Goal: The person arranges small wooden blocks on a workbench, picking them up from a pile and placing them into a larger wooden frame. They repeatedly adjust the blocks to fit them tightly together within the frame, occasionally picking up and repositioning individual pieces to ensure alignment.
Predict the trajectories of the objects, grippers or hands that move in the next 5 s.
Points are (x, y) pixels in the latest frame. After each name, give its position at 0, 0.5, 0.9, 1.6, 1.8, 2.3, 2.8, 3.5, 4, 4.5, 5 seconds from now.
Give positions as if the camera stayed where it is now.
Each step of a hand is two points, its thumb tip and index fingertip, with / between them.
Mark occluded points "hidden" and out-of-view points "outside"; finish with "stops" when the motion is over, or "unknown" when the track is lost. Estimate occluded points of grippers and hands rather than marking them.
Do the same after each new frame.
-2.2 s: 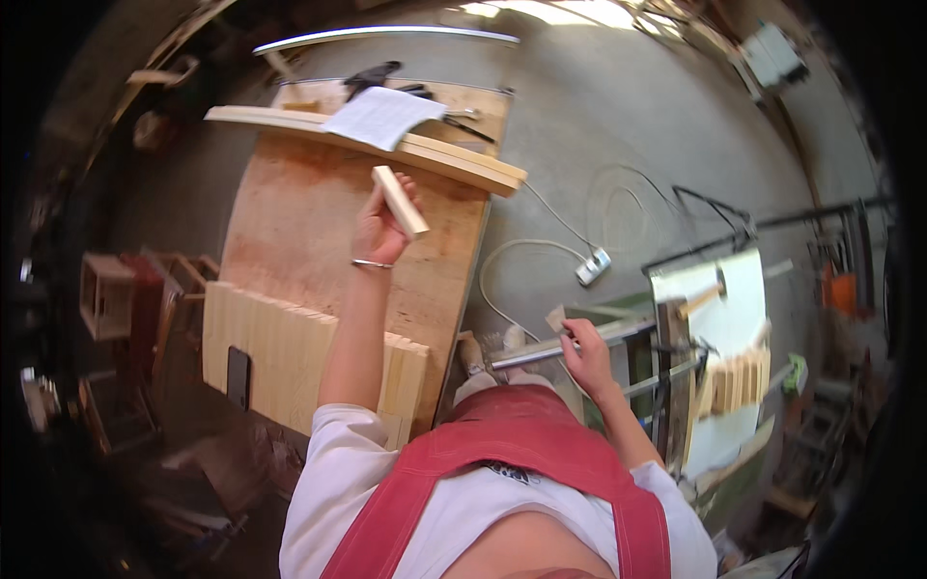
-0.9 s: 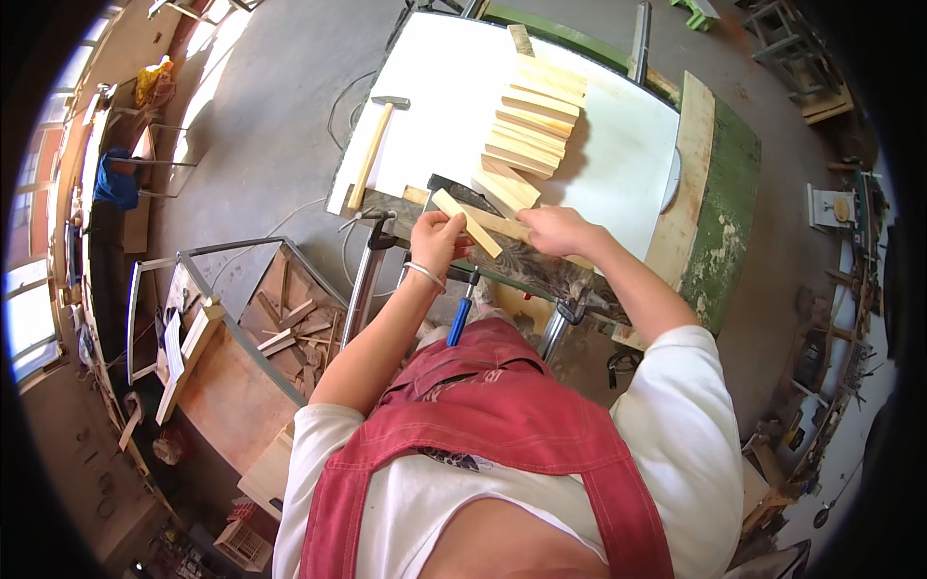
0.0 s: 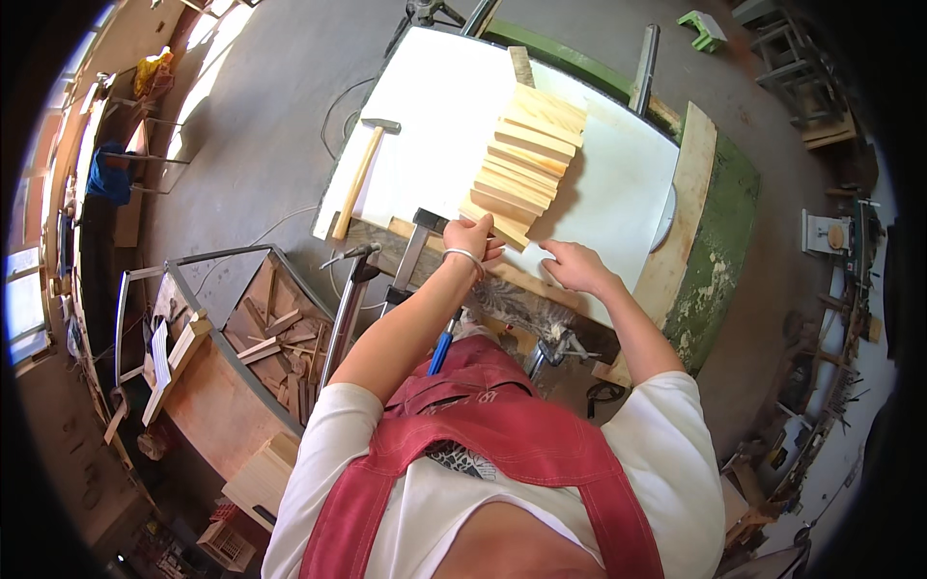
stack of small wooden blocks: (527, 159) (526, 159) (524, 167) (551, 202) (554, 201) (555, 212) (556, 214) (558, 221) (557, 225) (564, 229) (569, 227)
left hand: (489, 216)/(480, 224) (498, 204)/(488, 227) (491, 183)/(478, 196) (474, 171)/(482, 184) (484, 192)/(479, 181) (485, 188)/(481, 191) (481, 186)/(480, 191) (485, 185)/(480, 194) (499, 172)/(506, 194) (509, 174)/(521, 198) (516, 169)/(527, 194)
right hand: (547, 261)/(541, 246) (595, 109)/(585, 116) (568, 106)/(566, 126) (631, 196)/(605, 208) (624, 190)/(604, 197) (617, 205)/(604, 208) (619, 214)/(606, 215) (619, 217)/(603, 216) (621, 219)/(605, 218) (628, 215)/(610, 214) (634, 217)/(616, 214)

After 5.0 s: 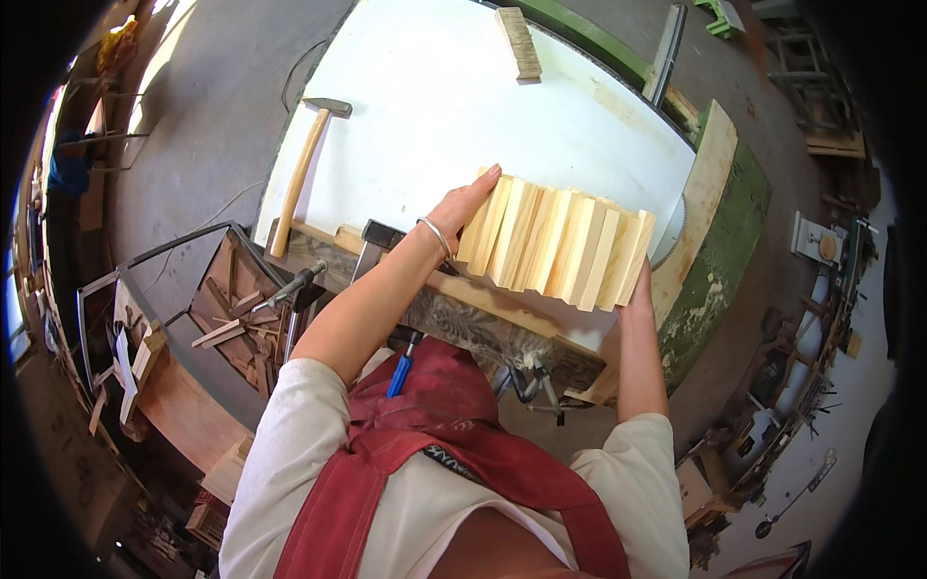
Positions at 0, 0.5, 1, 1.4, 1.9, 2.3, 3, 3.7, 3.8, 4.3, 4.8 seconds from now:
stack of small wooden blocks: (556, 242) (578, 224) (546, 220) (547, 221) (554, 247) (560, 254) (583, 249) (211, 393) (193, 416) (195, 437) (208, 429)
left hand: (497, 168)/(508, 196) (509, 147)/(530, 170) (477, 148)/(499, 165) (518, 187)/(498, 179) (534, 227)/(507, 196) (548, 237)/(510, 192) (552, 225)/(513, 174) (162, 421)/(177, 364) (158, 437)/(171, 397) (172, 446)/(185, 422) (183, 433)/(197, 412)
right hand: (635, 236)/(614, 226) (635, 207)/(603, 194) (629, 216)/(606, 209) (615, 217)/(589, 211) (604, 251)/(585, 236) (608, 267)/(586, 243) (645, 258)/(627, 247) (217, 397)/(236, 341) (189, 418)/(205, 371) (185, 435)/(198, 410) (198, 431)/(210, 406)

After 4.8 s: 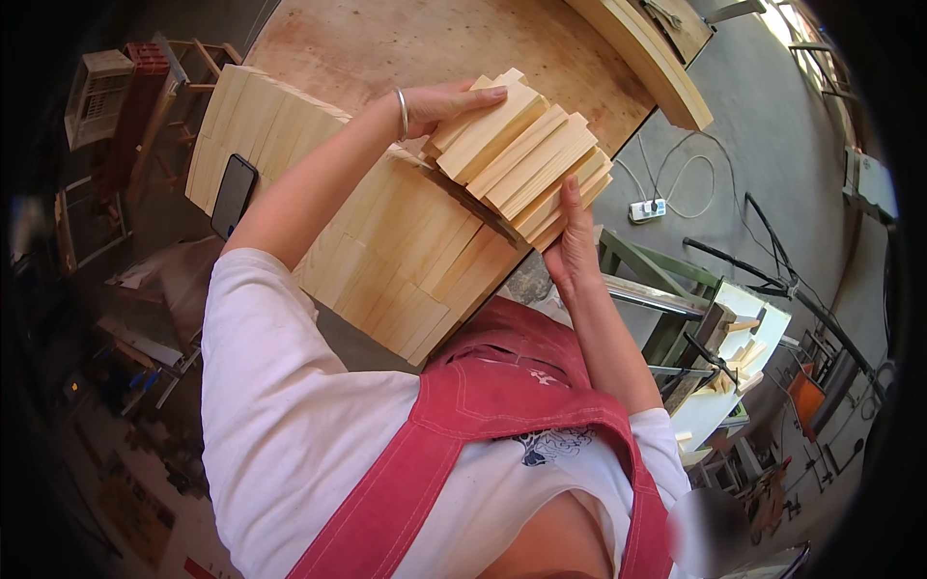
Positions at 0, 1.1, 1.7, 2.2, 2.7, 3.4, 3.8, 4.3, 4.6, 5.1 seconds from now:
stack of small wooden blocks: (521, 156) (506, 154) (503, 152) (502, 156) (508, 157) (519, 153) (518, 155) (517, 158) (520, 157) (511, 148)
left hand: (512, 90)/(508, 100) (484, 71)/(480, 93) (474, 73)/(471, 85) (474, 73)/(477, 103) (470, 96)/(468, 99) (535, 213)/(514, 99) (530, 208)/(516, 101) (524, 206)/(488, 93) (524, 207)/(491, 100) (471, 146)/(421, 49)
right hand: (574, 178)/(560, 165) (590, 162)/(554, 150) (596, 153)/(551, 143) (587, 159)/(546, 147) (613, 143)/(599, 130) (562, 196)/(548, 191) (561, 194)/(545, 193) (558, 184)/(535, 199) (557, 174)/(535, 190) (560, 178)/(537, 190)

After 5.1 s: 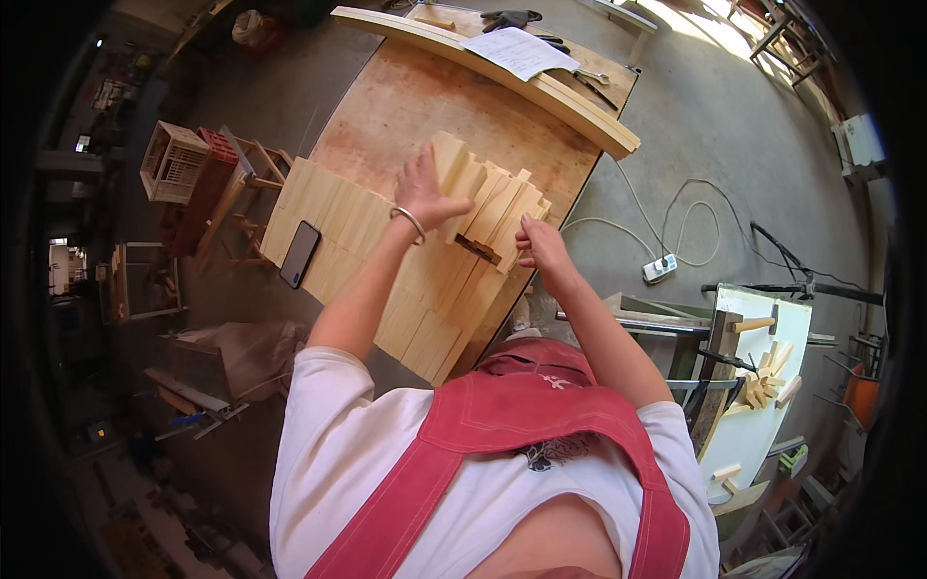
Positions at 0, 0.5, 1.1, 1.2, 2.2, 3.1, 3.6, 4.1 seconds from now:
left hand: (462, 207)/(422, 146) (439, 186)/(425, 152) (441, 167)/(430, 172) (442, 170)/(432, 175) (507, 289)/(510, 281) (422, 159)/(429, 179) (430, 162)/(430, 178) (432, 149)/(422, 137)
right hand: (525, 215)/(515, 231) (531, 225)/(522, 230) (535, 227)/(529, 230) (540, 229)/(534, 231) (520, 176)/(515, 180) (535, 188)/(525, 200) (518, 149)/(513, 155) (659, 231)/(659, 225)

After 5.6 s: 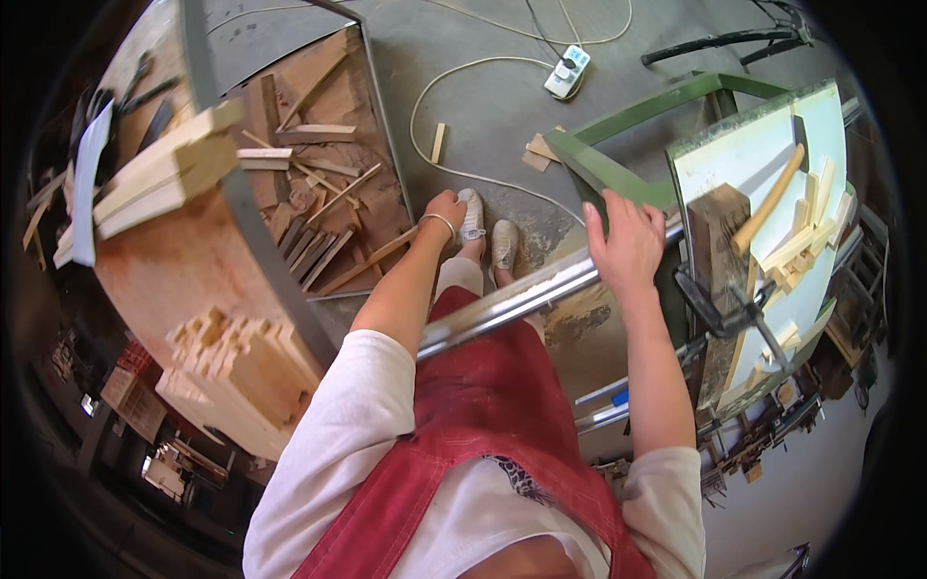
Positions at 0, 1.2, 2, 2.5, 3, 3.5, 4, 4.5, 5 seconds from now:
small pale wooden block: (543, 157) (543, 157) (453, 138) (443, 136) (493, 80) (491, 302) (315, 460) (286, 468) (281, 467)
small pale wooden block: (439, 142) (439, 142) (439, 142) (462, 123) (508, 89) (518, 255) (359, 352) (334, 309) (339, 297)
left hand: (462, 203)/(454, 201) (509, 171)/(513, 161) (456, 170)/(449, 155) (455, 154)/(449, 153) (514, 101)/(519, 99) (520, 383)/(523, 342) (355, 490)/(348, 469) (320, 498)/(314, 480) (317, 496)/(311, 479)
right hand: (592, 211)/(608, 198) (598, 236)/(623, 214) (597, 214)/(620, 210) (599, 225)/(623, 214) (599, 218)/(612, 203) (560, 270)/(526, 242) (335, 389)/(353, 375) (297, 330)/(301, 304) (320, 310)/(302, 276)

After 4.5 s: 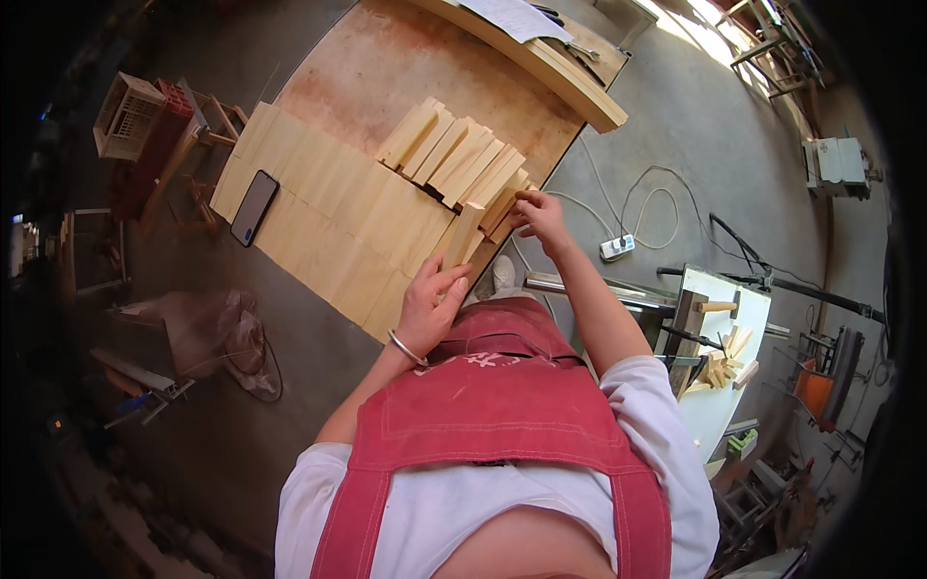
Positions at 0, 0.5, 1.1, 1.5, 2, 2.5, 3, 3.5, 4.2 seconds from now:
small pale wooden block: (462, 237) (480, 227) (484, 224) (481, 226) (464, 229) (467, 235) (466, 234) (449, 203) (429, 122)
small pale wooden block: (508, 220) (506, 219) (505, 205) (498, 204) (506, 200) (500, 208) (499, 208) (500, 207) (512, 213)
left hand: (465, 282)/(468, 268) (483, 273)/(484, 259) (489, 271)/(487, 257) (485, 274)/(483, 262) (472, 275)/(470, 262) (474, 279)/(473, 266) (472, 277)/(471, 264) (452, 250)/(454, 241) (419, 172)/(417, 160)
right hand: (518, 200)/(517, 196) (515, 210)/(526, 188) (523, 181)/(524, 174) (517, 190)/(520, 181) (523, 185)/(521, 174) (512, 208)/(514, 200) (499, 212)/(492, 210) (507, 207)/(502, 206) (515, 195)/(516, 206)

